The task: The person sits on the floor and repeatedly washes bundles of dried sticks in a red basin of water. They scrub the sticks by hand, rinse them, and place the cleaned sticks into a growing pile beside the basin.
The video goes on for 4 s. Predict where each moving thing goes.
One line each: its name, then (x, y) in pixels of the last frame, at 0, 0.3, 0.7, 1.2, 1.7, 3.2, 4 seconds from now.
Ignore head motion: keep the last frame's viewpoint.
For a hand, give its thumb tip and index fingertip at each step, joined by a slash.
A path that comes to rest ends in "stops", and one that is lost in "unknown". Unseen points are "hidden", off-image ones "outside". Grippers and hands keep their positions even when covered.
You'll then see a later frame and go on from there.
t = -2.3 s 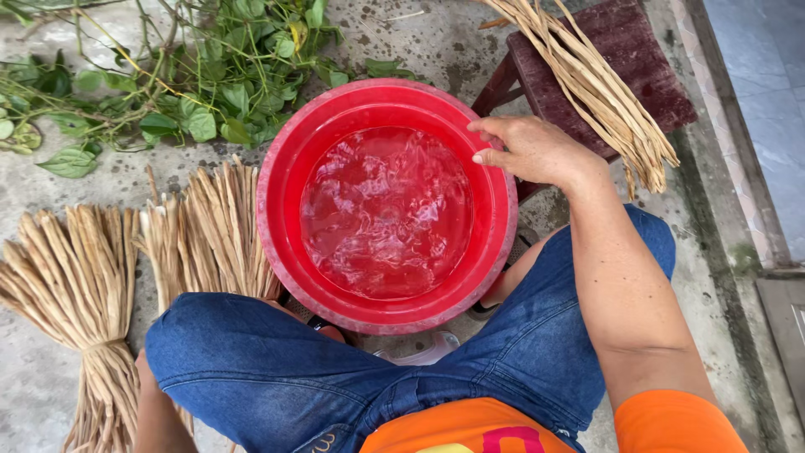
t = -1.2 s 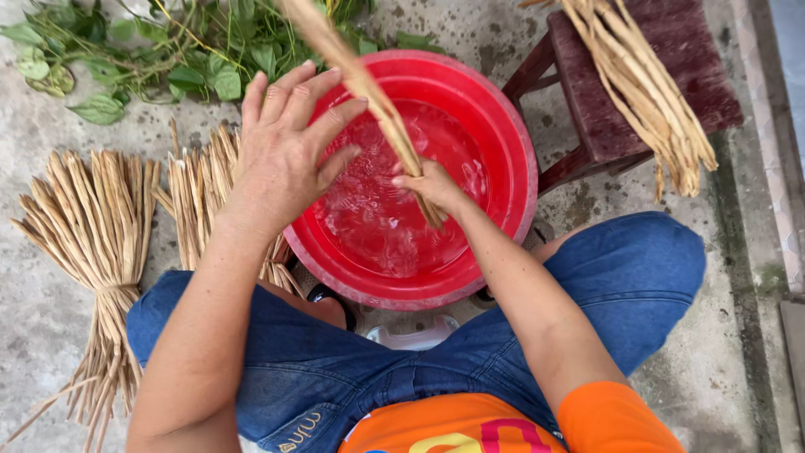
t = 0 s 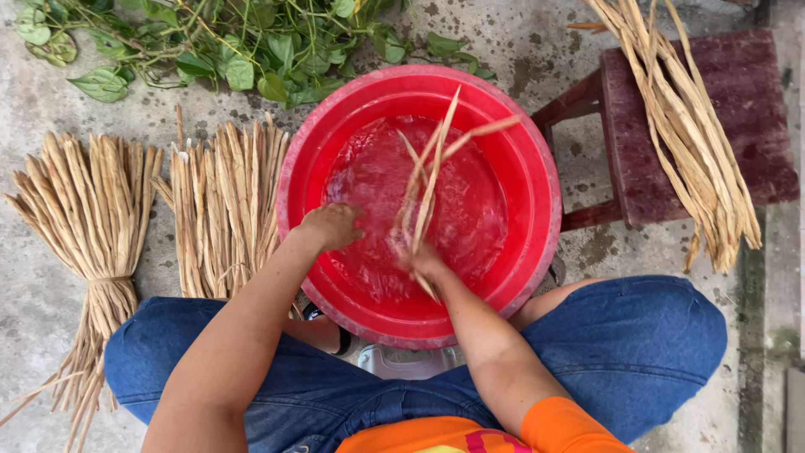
small bunch of dried sticks: (425, 195) (419, 175) (400, 183) (409, 178) (395, 110) (442, 147) (410, 159)
left hand: (365, 233)/(363, 213) (390, 220)/(381, 192) (403, 222)/(386, 201) (412, 215)/(405, 228) (404, 150)/(409, 136) (435, 193)/(441, 171) (417, 166)/(423, 162)
right hand: (398, 255)/(399, 246) (394, 226)/(401, 212) (440, 229)/(451, 230) (389, 224)/(384, 232) (441, 168)/(450, 149) (453, 150)/(448, 126) (434, 160)/(436, 147)

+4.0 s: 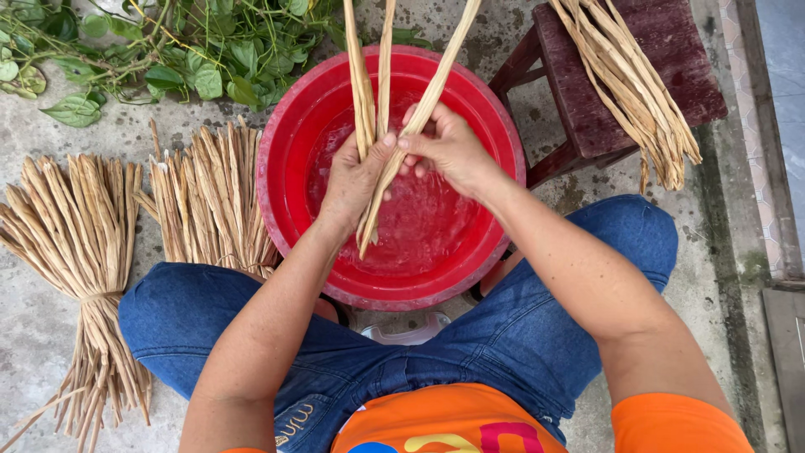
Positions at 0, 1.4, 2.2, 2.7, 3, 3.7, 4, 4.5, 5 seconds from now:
small bunch of dried sticks: (384, 132) (414, 115) (380, 124) (371, 122) (360, 131) (413, 137) (425, 138) (407, 116) (391, 117)
left hand: (391, 138)/(396, 135) (366, 112)/(388, 97) (355, 97)/(399, 90) (346, 88)/(381, 77) (351, 82)/(377, 91) (418, 132)/(429, 164) (437, 143)/(445, 147) (378, 87)/(367, 47) (378, 100)/(403, 87)
right hand: (406, 129)/(406, 118) (398, 91)/(378, 99) (376, 109)/(368, 74) (373, 119)/(369, 75) (378, 81)/(388, 34) (415, 43)/(390, 79) (488, 2)/(425, 26) (399, 71)/(381, 67) (396, 85)/(392, 42)

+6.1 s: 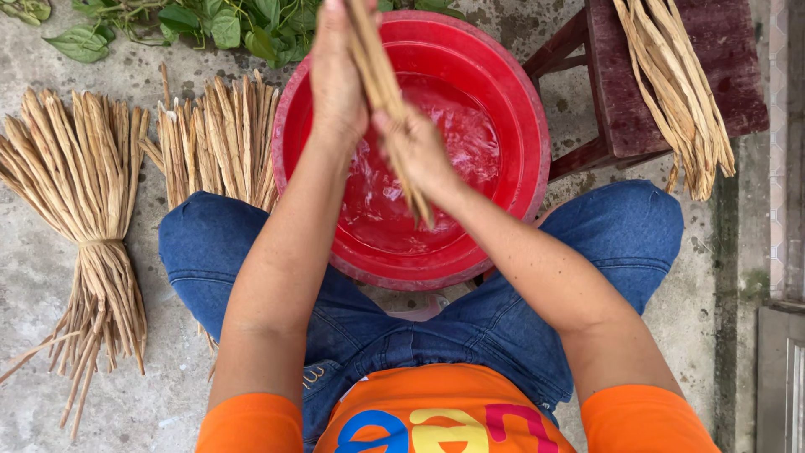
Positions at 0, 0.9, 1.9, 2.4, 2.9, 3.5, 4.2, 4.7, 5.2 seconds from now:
small bunch of dried sticks: (384, 94) (402, 80) (433, 66) (400, 54) (401, 51) (398, 46) (391, 36) (406, 68) (400, 78)
left hand: (331, 3)/outside (374, 50)/(412, 46) (419, 61)/(413, 32) (384, 42)/(391, 17) (382, 67)/(420, 54) (384, 64)/(419, 49) (396, 55)/(405, 60) (388, 63)/(432, 75) (378, 66)/(415, 58)
right hand: (378, 112)/(368, 116) (404, 92)/(414, 48) (435, 48)/(424, 62) (404, 78)/(394, 82) (407, 73)/(416, 34) (405, 73)/(410, 31) (414, 66)/(427, 25) (396, 82)/(399, 61) (401, 79)/(408, 35)

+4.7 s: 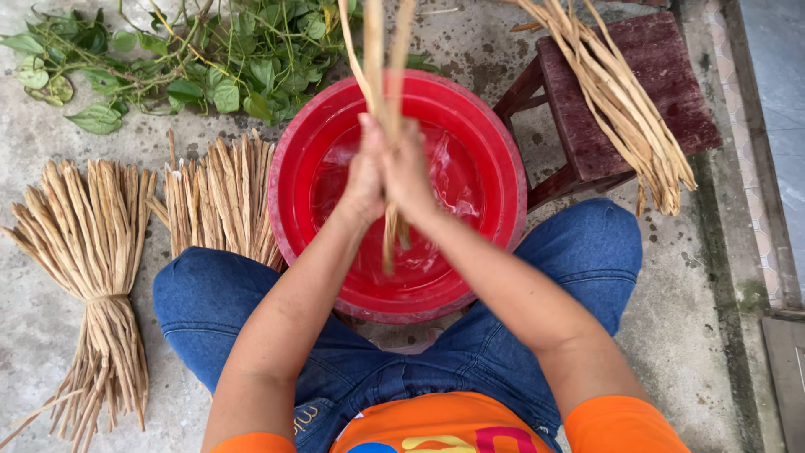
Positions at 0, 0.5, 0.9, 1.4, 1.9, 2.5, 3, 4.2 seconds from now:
small bunch of dried sticks: (385, 120) (380, 129) (380, 119) (426, 130) (379, 116) (380, 124) (440, 129) (457, 165)
left hand: (368, 117)/(409, 124) (359, 120)/(393, 110) (368, 123)/(400, 118) (405, 142)/(434, 166) (361, 119)/(398, 112) (380, 127)/(404, 131) (420, 162)/(435, 175) (440, 191)/(447, 199)
right hand: (376, 132)/(379, 114) (379, 130)/(384, 92) (390, 119)/(386, 79) (415, 78)/(402, 81) (381, 119)/(378, 82) (394, 114)/(394, 78) (443, 68)/(421, 97) (532, 37)/(517, 31)

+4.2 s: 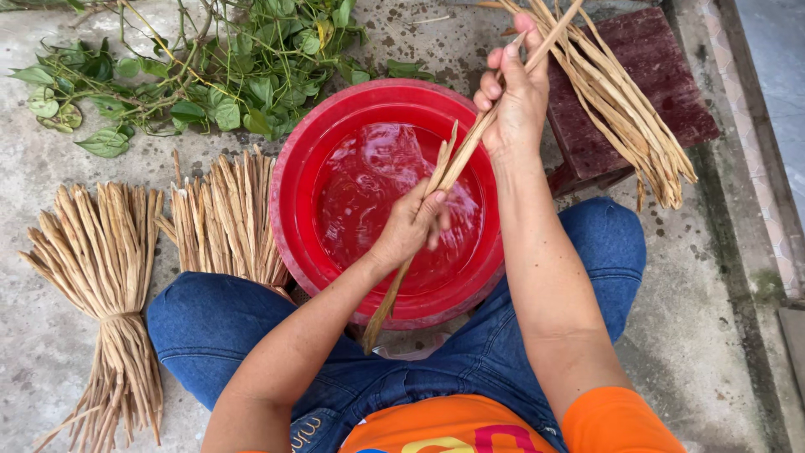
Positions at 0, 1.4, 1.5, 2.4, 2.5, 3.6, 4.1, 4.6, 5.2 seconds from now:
small bunch of dried sticks: (453, 170) (363, 203) (363, 198) (393, 184) (400, 186) (401, 166) (417, 182) (416, 207) (357, 176)
left hand: (438, 196)/(446, 203) (379, 208)/(360, 200) (376, 199)/(373, 193) (411, 234)/(393, 234) (396, 235)/(386, 238) (397, 187)/(391, 182) (396, 230)/(388, 240) (373, 251)/(372, 268) (341, 217)/(347, 244)
right hand: (519, 40)/(504, 35) (371, 233)/(395, 202) (359, 246)/(371, 213) (405, 231)/(402, 233) (423, 229)/(423, 232) (385, 175)/(386, 184) (393, 173)/(383, 173) (446, 142)/(436, 144) (360, 173)/(323, 174)

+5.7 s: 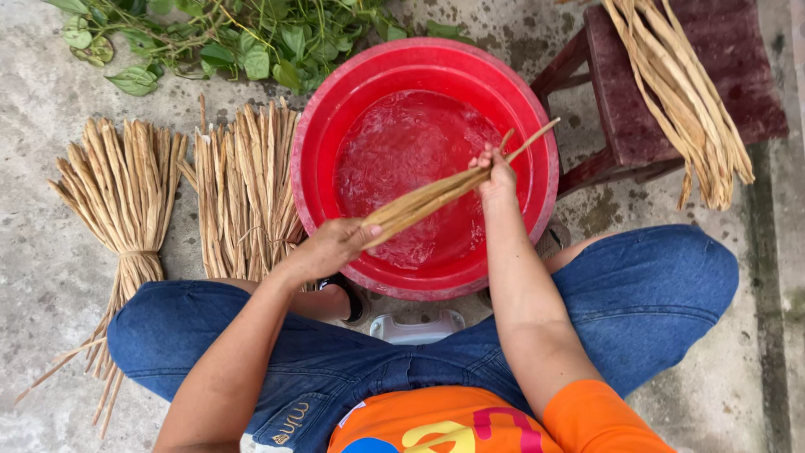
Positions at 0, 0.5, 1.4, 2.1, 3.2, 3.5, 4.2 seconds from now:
small bunch of dried sticks: (434, 195) (390, 163) (406, 177) (404, 164) (369, 113) (374, 115) (345, 129)
left hand: (377, 231)/(378, 250) (384, 205)/(385, 224) (400, 214)/(392, 207) (415, 177)/(416, 183) (390, 90)/(387, 82) (415, 113)/(385, 82) (341, 84)/(343, 90)
right hand: (499, 126)/(483, 126) (378, 171)/(367, 174) (427, 202)/(427, 204) (386, 231)/(391, 226) (497, 154)/(465, 151) (464, 152)/(443, 146) (395, 211)/(405, 213)

